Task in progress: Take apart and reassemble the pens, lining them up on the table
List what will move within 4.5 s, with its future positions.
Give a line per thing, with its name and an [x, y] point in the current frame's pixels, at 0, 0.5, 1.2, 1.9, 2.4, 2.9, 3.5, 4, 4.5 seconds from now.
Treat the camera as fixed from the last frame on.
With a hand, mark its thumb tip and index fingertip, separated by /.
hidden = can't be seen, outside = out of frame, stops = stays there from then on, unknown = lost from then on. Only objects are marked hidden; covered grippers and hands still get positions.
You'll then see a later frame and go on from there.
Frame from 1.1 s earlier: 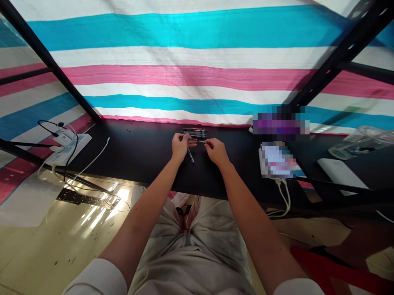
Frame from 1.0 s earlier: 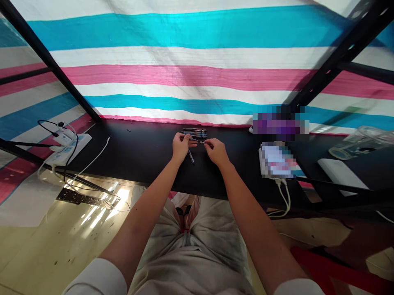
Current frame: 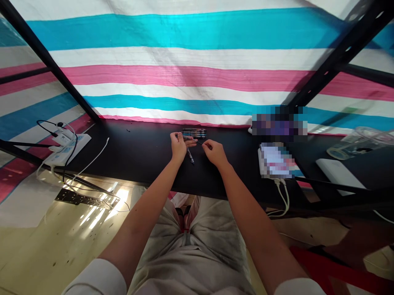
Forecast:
left hand: [181, 130]/[181, 134] [183, 129]/[181, 134] [189, 130]/[185, 135] [198, 138]/[192, 139] [199, 142]/[196, 139] [196, 141]/[195, 141] [196, 139]/[194, 139] [197, 140]/[194, 137] [194, 140]/[194, 142]

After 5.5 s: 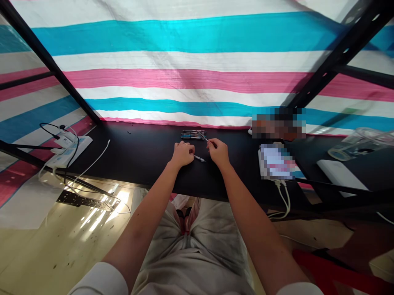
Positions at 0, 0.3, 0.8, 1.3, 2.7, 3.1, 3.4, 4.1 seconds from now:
clear gel pen with dark tip: [206, 140] [203, 140] [199, 140] [202, 139] [211, 141] [211, 141] [205, 140] [195, 147]
left hand: [190, 154]/[194, 156] [191, 155]/[194, 156] [188, 143]/[190, 143] [193, 135]/[193, 139] [178, 128]/[195, 138] [178, 129]/[194, 138] [196, 138]/[193, 139] [186, 145]/[188, 145]
right hand: [208, 142]/[206, 143] [206, 144]/[203, 143] [206, 146]/[202, 142] [217, 136]/[211, 134] [220, 139]/[215, 133] [219, 139]/[214, 134] [217, 137]/[212, 134] [202, 149]/[203, 148]

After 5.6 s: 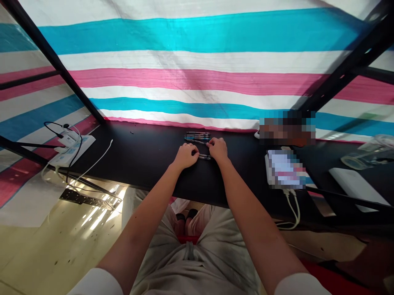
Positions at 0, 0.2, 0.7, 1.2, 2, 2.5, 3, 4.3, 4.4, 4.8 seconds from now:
clear gel pen with blue accents: [200, 142] [203, 140] [208, 136] [204, 139] [197, 140] [198, 141] [199, 139] [201, 143] stops
left hand: [198, 154]/[198, 155] [194, 147]/[195, 148] [202, 138]/[202, 138] [198, 137]/[198, 139] [188, 130]/[190, 135] [188, 129]/[189, 135] [192, 131]/[188, 136] [201, 137]/[192, 141] stops
right hand: [208, 144]/[209, 145] [213, 138]/[216, 140] [222, 133]/[225, 135] [211, 135]/[214, 140] [199, 141]/[198, 139] [197, 145]/[195, 140] [206, 142]/[201, 139] [206, 148]/[205, 146] [205, 148]/[205, 146] [202, 145]/[199, 146]

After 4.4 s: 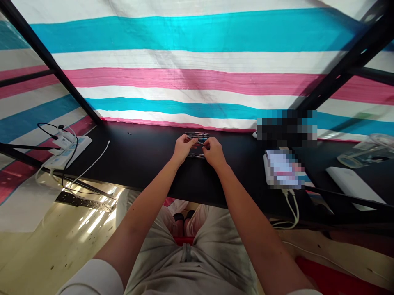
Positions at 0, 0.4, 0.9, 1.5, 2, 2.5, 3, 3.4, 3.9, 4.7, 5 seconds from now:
left hand: [200, 137]/[190, 142] [199, 136]/[189, 142] [198, 136]/[189, 141] [188, 131]/[181, 137] [192, 132]/[185, 138] [196, 136]/[192, 137] [185, 129]/[182, 134] [188, 130]/[185, 135] [198, 137]/[195, 139] [198, 138]/[195, 136] [197, 141]/[197, 140]

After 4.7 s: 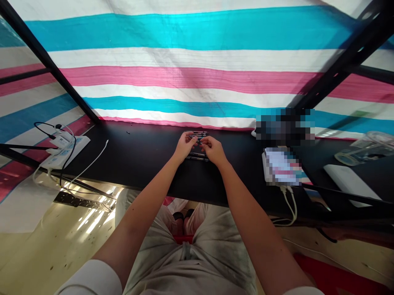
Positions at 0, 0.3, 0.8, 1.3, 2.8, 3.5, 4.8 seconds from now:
clear gel pen with blue accents: [199, 143] [199, 142] [199, 141] [199, 141] [200, 140] [213, 137] [214, 138]
left hand: [197, 137]/[194, 135] [195, 140]/[195, 139] [196, 141]/[197, 139] [196, 140]/[195, 142] [196, 137]/[196, 138] [176, 126]/[196, 135] [178, 126]/[197, 135]
right hand: [202, 145]/[201, 142] [203, 146]/[200, 143] [203, 145]/[198, 141] [201, 145]/[199, 140] [203, 144]/[202, 143] [221, 136]/[216, 132] [224, 134]/[215, 133]

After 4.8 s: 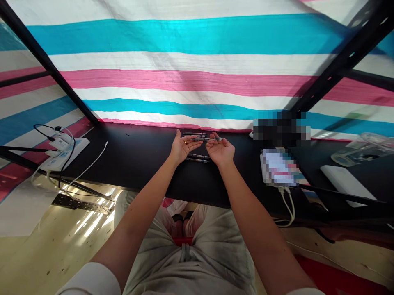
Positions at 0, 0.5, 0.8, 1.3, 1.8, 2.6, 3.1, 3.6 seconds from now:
clear gel pen with blue accents: [213, 139] [213, 139] [213, 140] [203, 139] [201, 141] [196, 152] [197, 152] [193, 153]
left hand: [177, 128]/[196, 137] [178, 128]/[195, 137] [180, 128]/[196, 137] [196, 138]/[194, 137] [191, 142]/[192, 141] [187, 149]/[189, 150] [196, 159]/[194, 154] [173, 142]/[176, 144]
right hand: [223, 136]/[214, 134] [222, 137]/[215, 134] [221, 138]/[215, 134] [211, 136]/[214, 134] [211, 140]/[210, 139] [203, 150]/[201, 150] [202, 148]/[201, 152] [213, 146]/[210, 148]

